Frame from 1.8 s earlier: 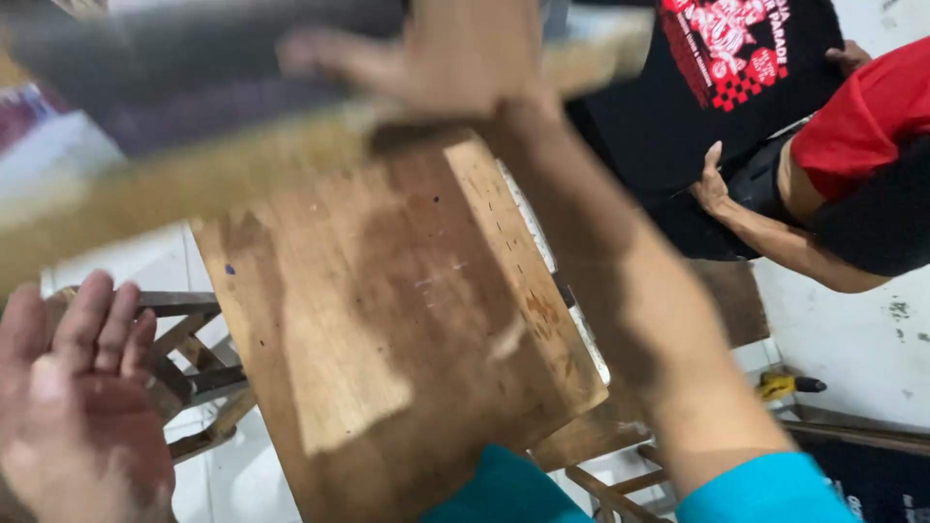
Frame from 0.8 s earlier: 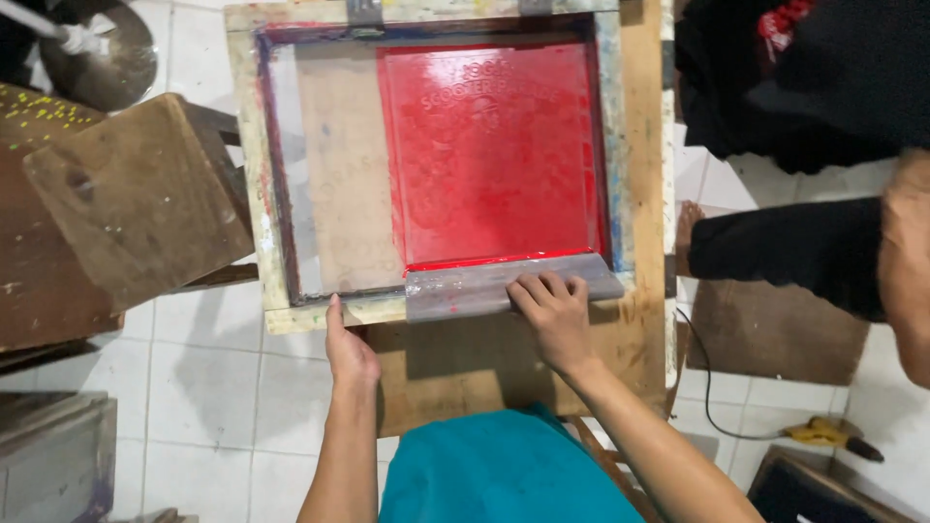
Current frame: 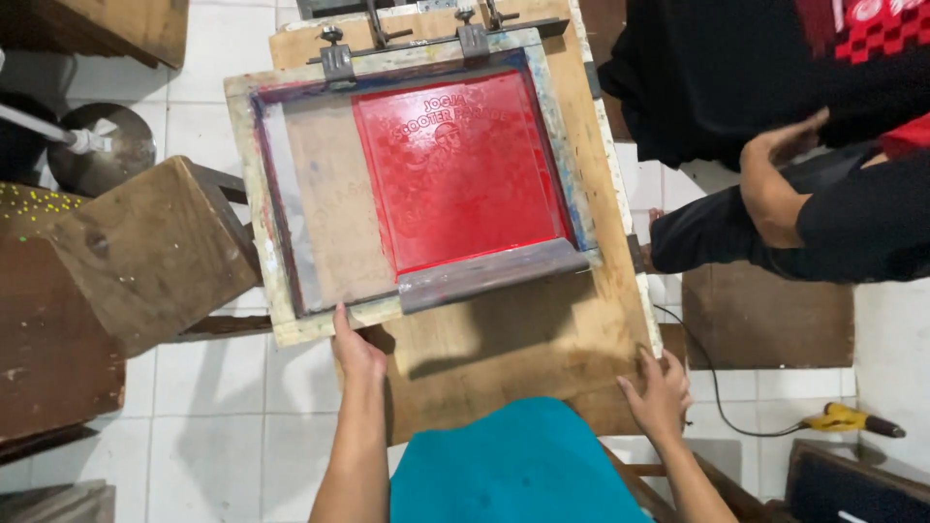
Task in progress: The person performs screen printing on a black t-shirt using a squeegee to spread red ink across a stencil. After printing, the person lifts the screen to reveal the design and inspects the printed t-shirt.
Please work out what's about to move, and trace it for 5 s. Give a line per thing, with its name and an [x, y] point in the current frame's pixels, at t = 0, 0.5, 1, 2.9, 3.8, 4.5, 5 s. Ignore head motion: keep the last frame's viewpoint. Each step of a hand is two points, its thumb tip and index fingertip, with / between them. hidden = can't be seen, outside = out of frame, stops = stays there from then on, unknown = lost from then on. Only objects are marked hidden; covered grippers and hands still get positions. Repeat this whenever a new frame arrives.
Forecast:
left hand: [341, 304]/[347, 304] [336, 305]/[339, 297] [329, 305]/[333, 300] [336, 307]/[340, 303] [329, 309]/[331, 304] [336, 303]/[340, 300] [336, 302]/[331, 315]
right hand: [621, 379]/[641, 353] [672, 319]/[647, 333] [647, 266]/[628, 291] [696, 452]/[668, 448] [645, 278]/[609, 309] [665, 302]/[650, 312] unknown

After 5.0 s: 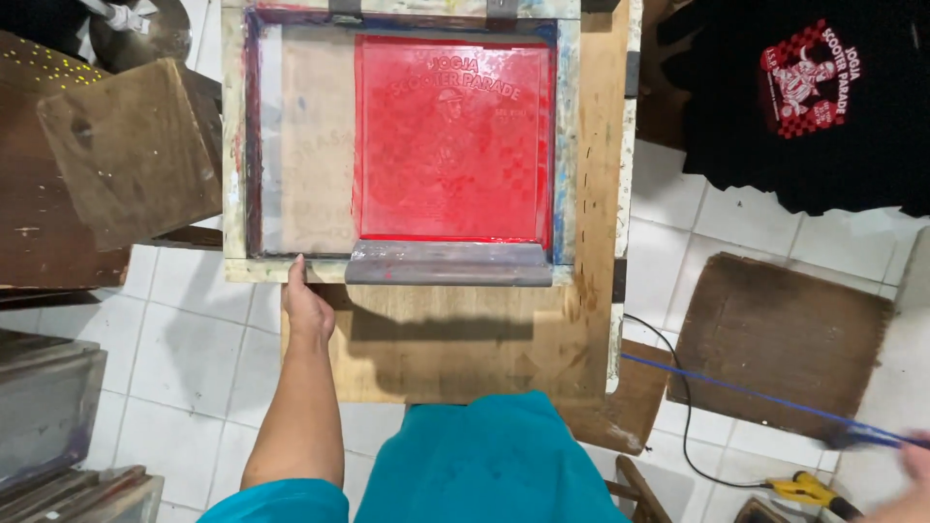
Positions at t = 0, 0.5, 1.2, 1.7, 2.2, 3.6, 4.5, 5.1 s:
metal squeegee with red blade: [449, 264] [449, 264] [449, 264] [449, 264] [449, 264] [452, 260] [459, 225] [458, 220]
black round spool with blue cord: hidden hidden [462, 328] [445, 297] [416, 289] stops
left hand: [300, 252]/[298, 261] [302, 253]/[299, 262] [318, 247]/[313, 251] [310, 253]/[308, 252] [294, 251]/[304, 253] [372, 291]/[359, 298] stops

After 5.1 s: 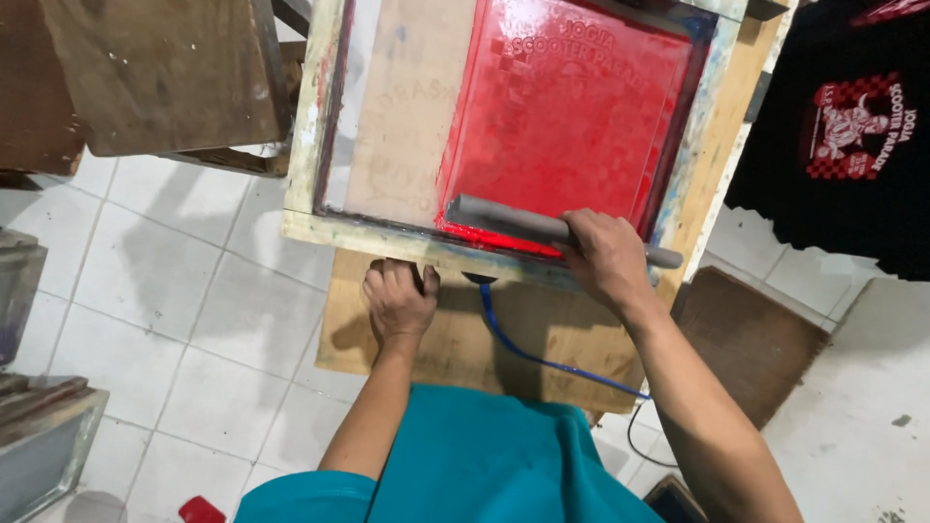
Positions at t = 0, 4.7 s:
metal squeegee with red blade: [564, 232] outside
left hand: [428, 274]/[409, 282] [432, 413]/[424, 400]
right hand: [560, 254]/[560, 229] outside

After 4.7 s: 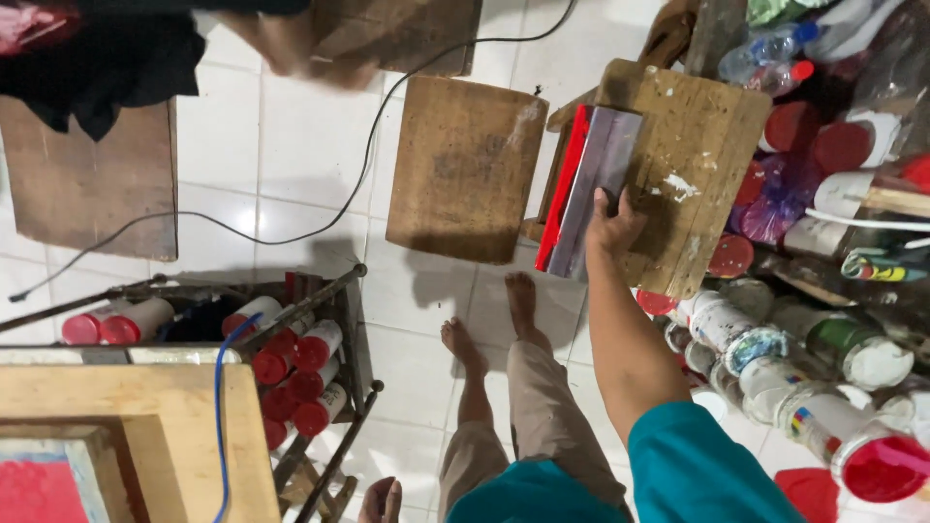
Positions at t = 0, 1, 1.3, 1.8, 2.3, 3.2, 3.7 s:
wooden printing screen with red ink: [29, 487] [29, 487] [29, 487] [29, 487] [29, 487] [29, 487] outside
metal squeegee with red blade: [589, 192] [565, 211] [533, 222] stops
left hand: [395, 486]/[394, 482] [306, 512]/[317, 505] outside [195, 422]/[215, 418] [182, 429]/[203, 422] [165, 483]/[185, 446] [108, 522]/[165, 464]
right hand: [603, 191]/[628, 187] [556, 214]/[575, 200] [391, 278]/[393, 253] [188, 188]/[199, 170] [175, 141]/[191, 132] outside outside

